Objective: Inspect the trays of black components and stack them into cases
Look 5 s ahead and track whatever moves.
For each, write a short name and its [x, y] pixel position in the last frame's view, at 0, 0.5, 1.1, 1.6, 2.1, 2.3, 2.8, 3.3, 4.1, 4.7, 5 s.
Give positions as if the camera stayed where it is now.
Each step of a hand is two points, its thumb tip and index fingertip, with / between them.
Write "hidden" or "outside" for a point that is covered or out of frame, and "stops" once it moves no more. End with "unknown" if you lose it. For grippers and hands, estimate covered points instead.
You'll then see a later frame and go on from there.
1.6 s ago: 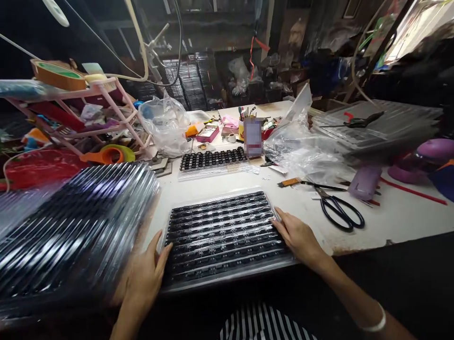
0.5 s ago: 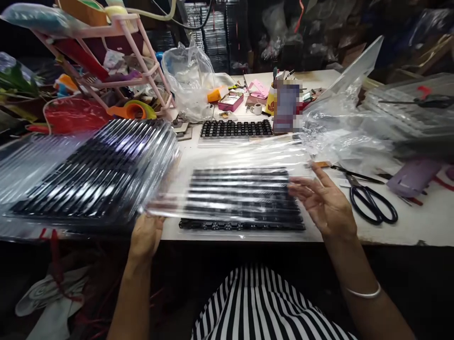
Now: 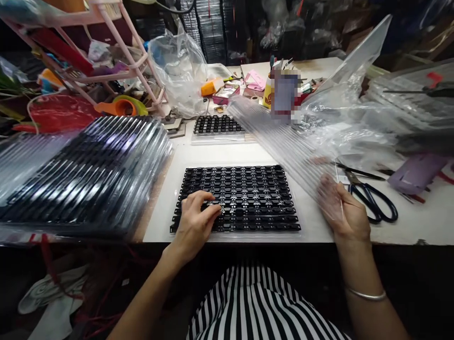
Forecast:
clear ribbed plastic tray lid: [287, 151] [279, 142] [277, 138] [257, 151] [128, 114] [91, 118] [88, 163] stops
left hand: [217, 210]/[221, 209] [230, 209]/[231, 210] [239, 200]/[239, 201] [173, 161]/[216, 160] [98, 181]/[112, 166] [72, 189]/[82, 174] [79, 212]/[110, 200] [173, 228]/[171, 221] [193, 208]/[198, 206] [177, 189]/[177, 180] [186, 188]/[180, 175]
right hand: [337, 185]/[326, 178] [338, 186]/[329, 178] [334, 188]/[331, 176] [343, 174]/[339, 159] [288, 208]/[273, 208] [277, 213]/[264, 211] [277, 197]/[263, 194] [279, 165]/[278, 167] [285, 161]/[284, 165] [295, 192]/[288, 188] [294, 186]/[286, 183]

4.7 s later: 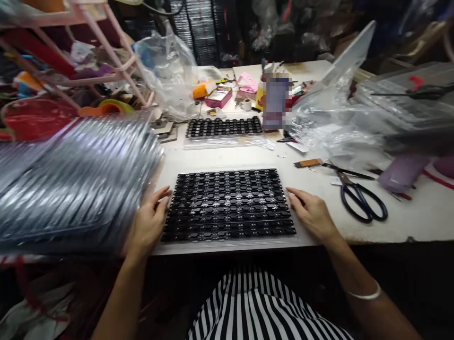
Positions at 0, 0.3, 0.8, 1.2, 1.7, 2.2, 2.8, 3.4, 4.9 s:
clear ribbed plastic tray lid: [75, 172] [75, 172] [75, 172] [85, 154] [102, 125] [227, 144] [281, 78] [222, 158] [232, 203]
left hand: [169, 197]/[169, 187] [178, 196]/[172, 182] unknown
right hand: [289, 196]/[282, 191] [288, 190]/[280, 186] [294, 188]/[286, 179] [290, 177]/[282, 172] [276, 171]/[275, 174] [322, 119]/[290, 128] [263, 191]/[249, 170] [366, 154]/[331, 151] [257, 217]/[254, 183]

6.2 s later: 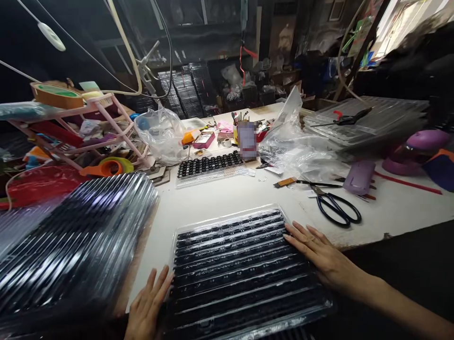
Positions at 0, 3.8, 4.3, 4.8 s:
tray of black components: [240, 272] [419, 311] [433, 319] hidden
clear ribbed plastic tray lid: [240, 268] [411, 306] [429, 316] hidden
right hand: [308, 261]/[289, 240] [439, 338]/outside outside [298, 283]/[284, 272]

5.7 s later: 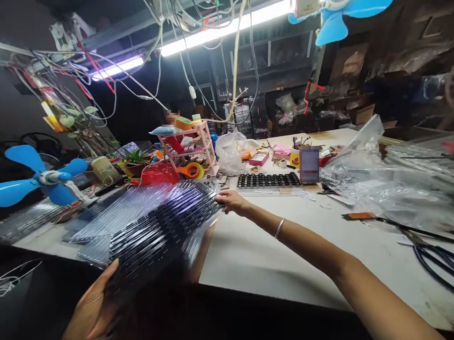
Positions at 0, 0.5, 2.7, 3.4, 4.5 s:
tray of black components: [163, 231] [279, 249] [308, 226] [298, 236] [302, 239]
clear ribbed plastic tray lid: [163, 230] [274, 247] [211, 205] [178, 210] [178, 210]
right hand: [213, 198]/[214, 201] [337, 246]/[331, 249] [362, 260]/[351, 249] [375, 274]/[366, 263] [372, 262]/[373, 247]

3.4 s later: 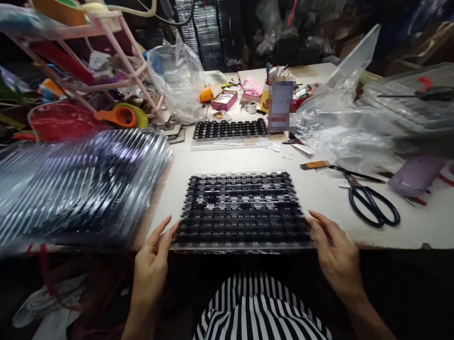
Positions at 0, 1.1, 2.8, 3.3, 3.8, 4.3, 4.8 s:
tray of black components: [241, 210] [247, 219] [247, 207] [245, 215] [243, 205] [232, 208] [236, 203]
left hand: [172, 230]/[170, 217] [179, 208]/[192, 199] unknown
right hand: [313, 225]/[308, 213] [314, 213]/[318, 199] [311, 198]/[308, 194] [309, 202]/[310, 195] [307, 193]/[295, 192] [294, 190]/[282, 185] [300, 191]/[288, 180]

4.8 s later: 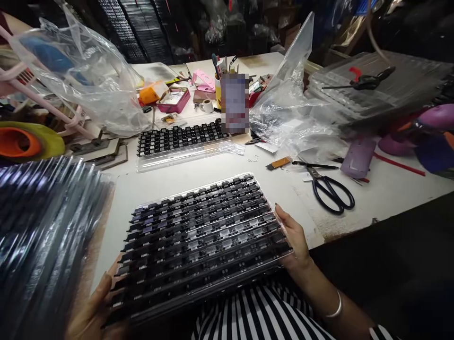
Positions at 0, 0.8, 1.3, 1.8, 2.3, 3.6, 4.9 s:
tray of black components: [202, 241] [200, 241] [203, 237] [204, 242] [203, 241] [198, 244] [203, 223]
right hand: [270, 205]/[257, 196] [267, 207]/[253, 203] [268, 211]/[261, 208] [267, 212]/[265, 209] [266, 215]/[268, 208] [269, 212]/[258, 212] [274, 210]/[264, 204]

